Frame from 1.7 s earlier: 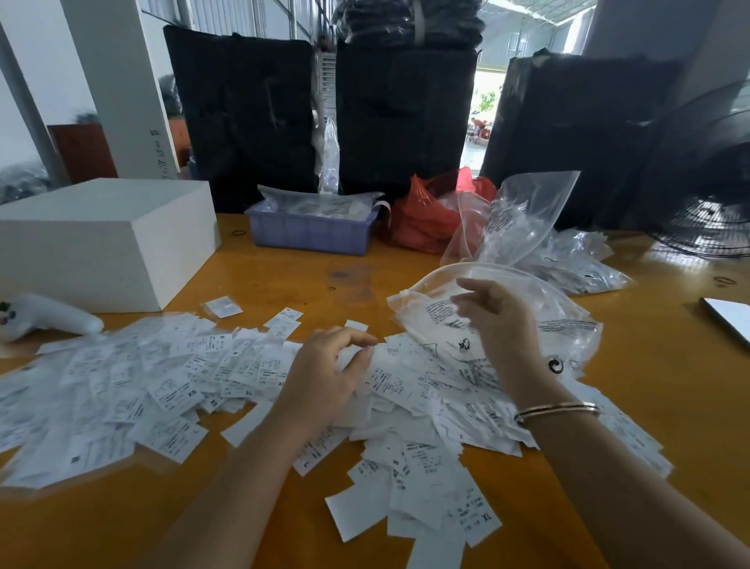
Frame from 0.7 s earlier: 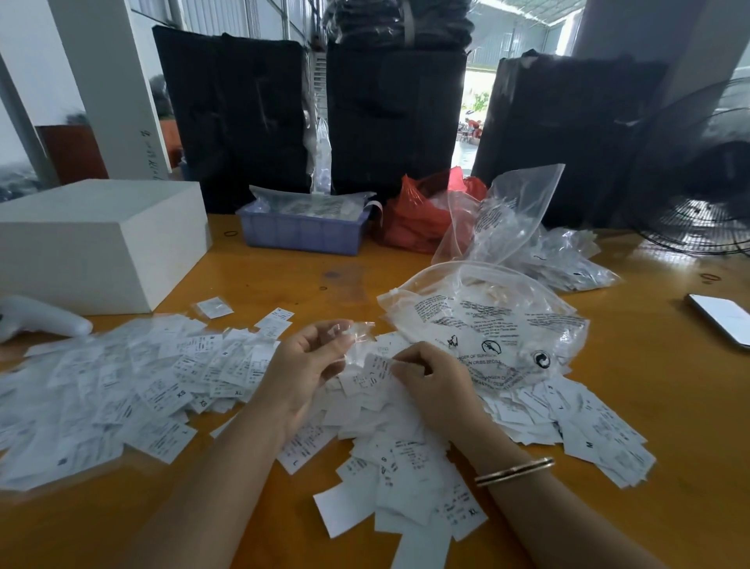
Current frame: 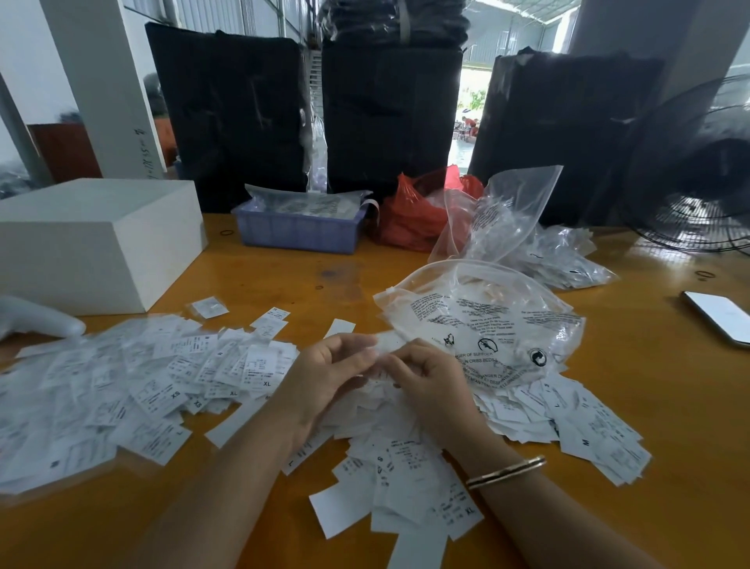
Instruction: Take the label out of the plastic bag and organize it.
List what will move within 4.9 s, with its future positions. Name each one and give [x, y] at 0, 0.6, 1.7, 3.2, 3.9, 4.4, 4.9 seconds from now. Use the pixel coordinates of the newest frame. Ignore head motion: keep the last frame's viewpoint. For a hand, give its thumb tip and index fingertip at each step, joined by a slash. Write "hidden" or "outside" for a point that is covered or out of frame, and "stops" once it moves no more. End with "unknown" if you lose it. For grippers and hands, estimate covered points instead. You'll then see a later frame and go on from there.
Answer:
small clear plastic pouch: [377, 352] [359, 332] [362, 344] [352, 349] [258, 342] [246, 365] [246, 365]
white printed label: [387, 355] [416, 321] [417, 319] [347, 350] [259, 342] [246, 365] [246, 365]
left hand: [374, 351]/[379, 342] [355, 335]/[364, 340] [357, 329]/[376, 345] [373, 342]/[362, 322] [276, 341]/[259, 307] [344, 354]/[356, 345] [372, 334]/[368, 327]
right hand: [378, 357]/[377, 369] [427, 324]/[427, 311] [428, 319]/[425, 310] [370, 356]/[372, 318] [480, 279]/[468, 260] [481, 302]/[479, 319] [362, 346]/[362, 345]

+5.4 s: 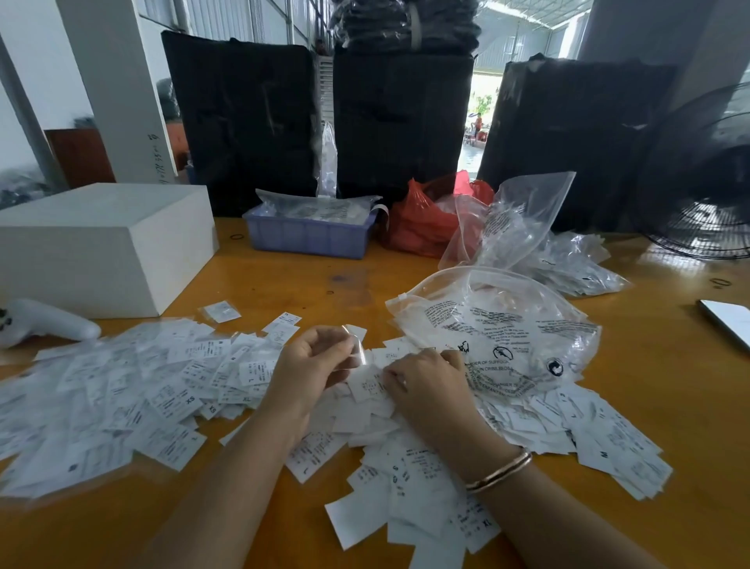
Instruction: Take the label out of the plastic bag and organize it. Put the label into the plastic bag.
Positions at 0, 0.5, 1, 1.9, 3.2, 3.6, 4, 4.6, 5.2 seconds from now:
small clear plastic pouch: [353, 346] [360, 333] [371, 361] [382, 356] [270, 360] hidden hidden hidden hidden
white printed label: hidden [414, 337] [415, 327] [392, 338] [270, 360] hidden hidden hidden hidden
small clear plastic pouch: hidden hidden hidden hidden hidden hidden [429, 302] [377, 355] [375, 338]
left hand: [348, 343]/[349, 337] [349, 330]/[353, 335] [389, 363]/[377, 363] [385, 346]/[382, 345] [270, 349]/[257, 320] [313, 344]/[309, 324] [356, 343]/[360, 326] [365, 351]/[371, 349] [362, 337]/[362, 339]
right hand: [386, 361]/[392, 380] [412, 345]/[414, 353] [412, 334]/[406, 340] [402, 347]/[410, 313] [481, 328]/[482, 331] [482, 312]/[478, 320] [441, 289]/[443, 291] [385, 340]/[379, 342] [402, 333]/[392, 328]

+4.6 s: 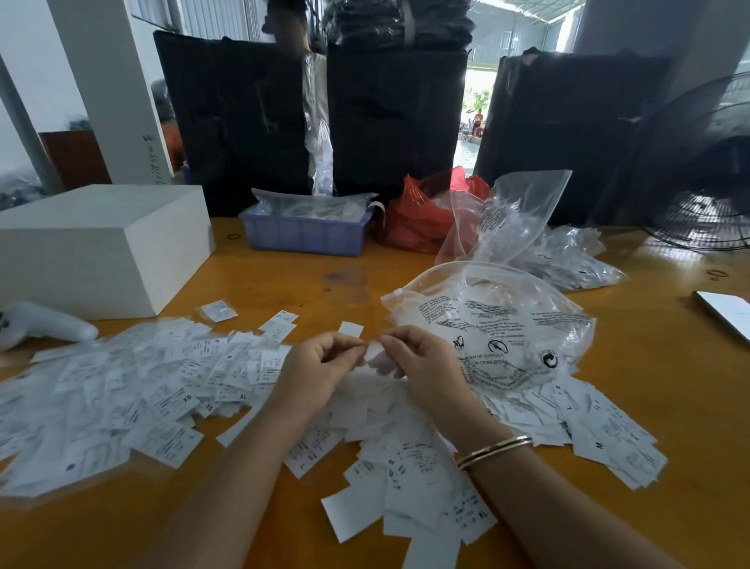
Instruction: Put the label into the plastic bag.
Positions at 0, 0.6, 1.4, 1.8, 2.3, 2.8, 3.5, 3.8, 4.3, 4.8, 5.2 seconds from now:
small clear plastic pouch: [373, 351] [370, 334] [314, 322] [309, 325] [320, 326] [332, 333] [331, 331] [331, 329] [326, 327] [339, 330] [336, 326]
white printed label: hidden hidden hidden [358, 380] [390, 330] [395, 331] [382, 321] [384, 320] [377, 337] [392, 338] [392, 336]
left hand: [361, 347]/[367, 345] [357, 333]/[357, 335] [322, 331]/[325, 324] [325, 329]/[325, 326] [338, 326]/[344, 332] [351, 328]/[351, 331] [348, 327]/[350, 331] [344, 323]/[351, 332] [348, 327]/[352, 331] [362, 335]/[363, 327] [348, 326]/[355, 327]
right hand: [380, 336]/[374, 338] [397, 329]/[387, 324] [352, 381]/[356, 357] [352, 378]/[352, 374] [383, 336]/[389, 348] [392, 339]/[387, 341] [390, 329]/[390, 360] [396, 330]/[400, 369] [380, 343]/[395, 383] [382, 339]/[404, 370] [383, 337]/[403, 370]

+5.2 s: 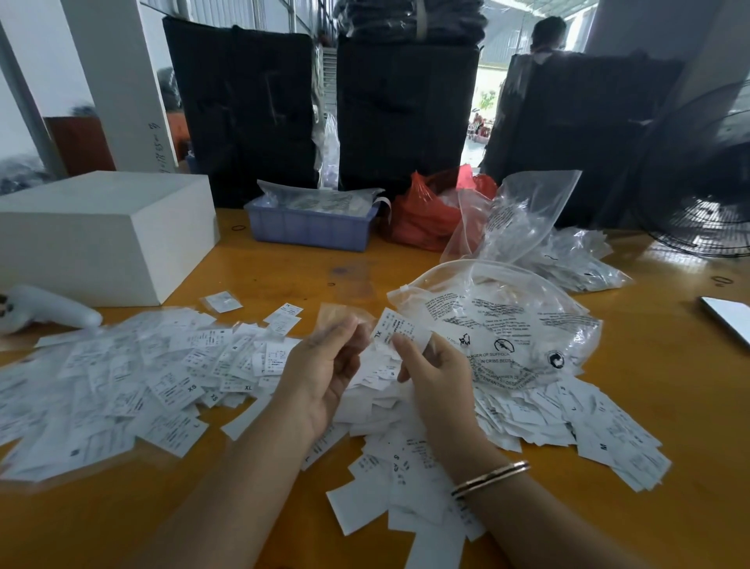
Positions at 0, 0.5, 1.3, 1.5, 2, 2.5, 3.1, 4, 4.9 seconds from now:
small clear plastic pouch: [343, 320] [340, 317] [344, 323] [359, 332] [361, 331] [370, 338] [273, 329] [271, 350] [271, 350]
white printed label: [400, 332] [397, 332] [394, 331] [382, 342] [366, 334] [370, 339] [273, 329] [271, 350] [271, 350]
small clear plastic pouch: hidden hidden hidden hidden hidden hidden hidden [336, 316] [367, 345]
left hand: [356, 320]/[362, 322] [355, 319]/[362, 319] [359, 319]/[367, 327] [367, 326]/[368, 325] [385, 333]/[380, 335] [397, 340]/[386, 336] [278, 332]/[255, 312] [331, 321]/[331, 317] [385, 356]/[381, 337]
right hand: [391, 332]/[409, 366] [389, 337]/[409, 374] [389, 335]/[411, 372] [382, 343]/[406, 376] [391, 339]/[389, 361] [402, 330]/[392, 349] [419, 353]/[401, 325] [349, 378]/[334, 349] [368, 347]/[373, 336]

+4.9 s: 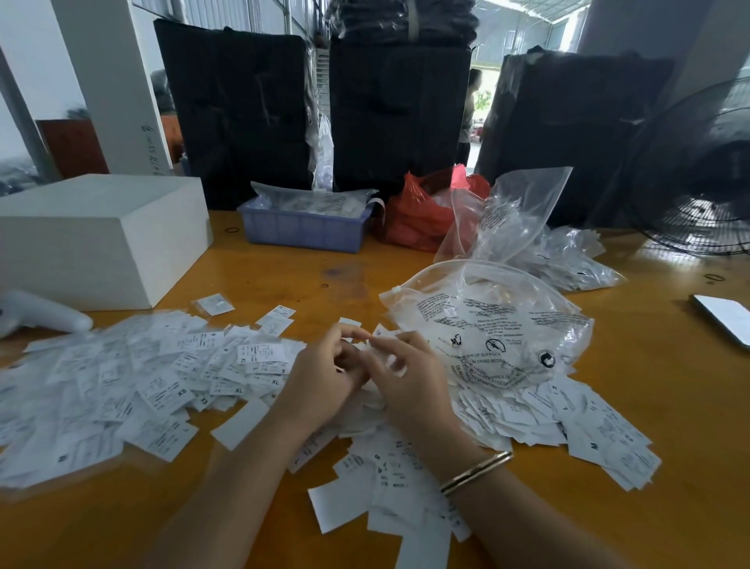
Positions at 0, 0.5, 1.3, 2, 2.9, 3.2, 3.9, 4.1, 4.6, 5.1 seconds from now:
small clear plastic pouch: [357, 346] [367, 327] [375, 348] [378, 349] [366, 346] [348, 344] [267, 340] hidden hidden hidden
white printed label: [377, 344] [398, 325] [398, 337] [394, 339] [377, 342] [348, 344] [267, 340] hidden hidden hidden
left hand: [376, 358]/[372, 339] [355, 331]/[355, 334] [372, 350]/[368, 343] [375, 354]/[372, 344] [372, 336]/[371, 337] [367, 335]/[366, 339] [276, 330]/[269, 327] [272, 340]/[265, 328] [305, 332]/[311, 332] [373, 330]/[370, 323]
right hand: [358, 349]/[364, 338] [394, 335]/[387, 321] [407, 333]/[400, 327] [405, 337]/[399, 334] [394, 345]/[385, 322] [385, 367]/[365, 332] [480, 318]/[487, 324] [485, 320]/[483, 328] [500, 299]/[501, 322] [370, 330]/[369, 336]

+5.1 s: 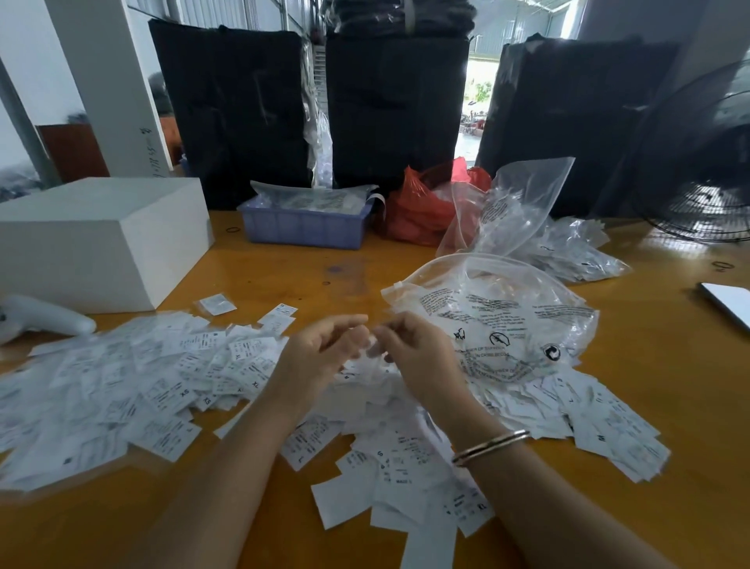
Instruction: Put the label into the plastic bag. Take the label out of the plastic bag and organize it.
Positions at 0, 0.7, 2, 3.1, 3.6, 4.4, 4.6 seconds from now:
small clear plastic pouch: [371, 341] [323, 331] [369, 355] [368, 354] [367, 346] [307, 328] [274, 334]
white printed label: hidden [353, 353] [403, 324] [391, 338] [372, 343] [307, 330] [274, 334]
left hand: [374, 325]/[371, 319] [324, 320]/[325, 310] [390, 360]/[380, 321] [380, 345]/[371, 322] [380, 342]/[371, 321] [302, 319]/[303, 298] [266, 332]/[276, 318]
right hand: [371, 326]/[370, 332] [373, 350]/[355, 335] [404, 321]/[401, 333] [390, 345]/[392, 357] [383, 346]/[375, 343] [472, 267]/[455, 255] [487, 309]/[491, 308]

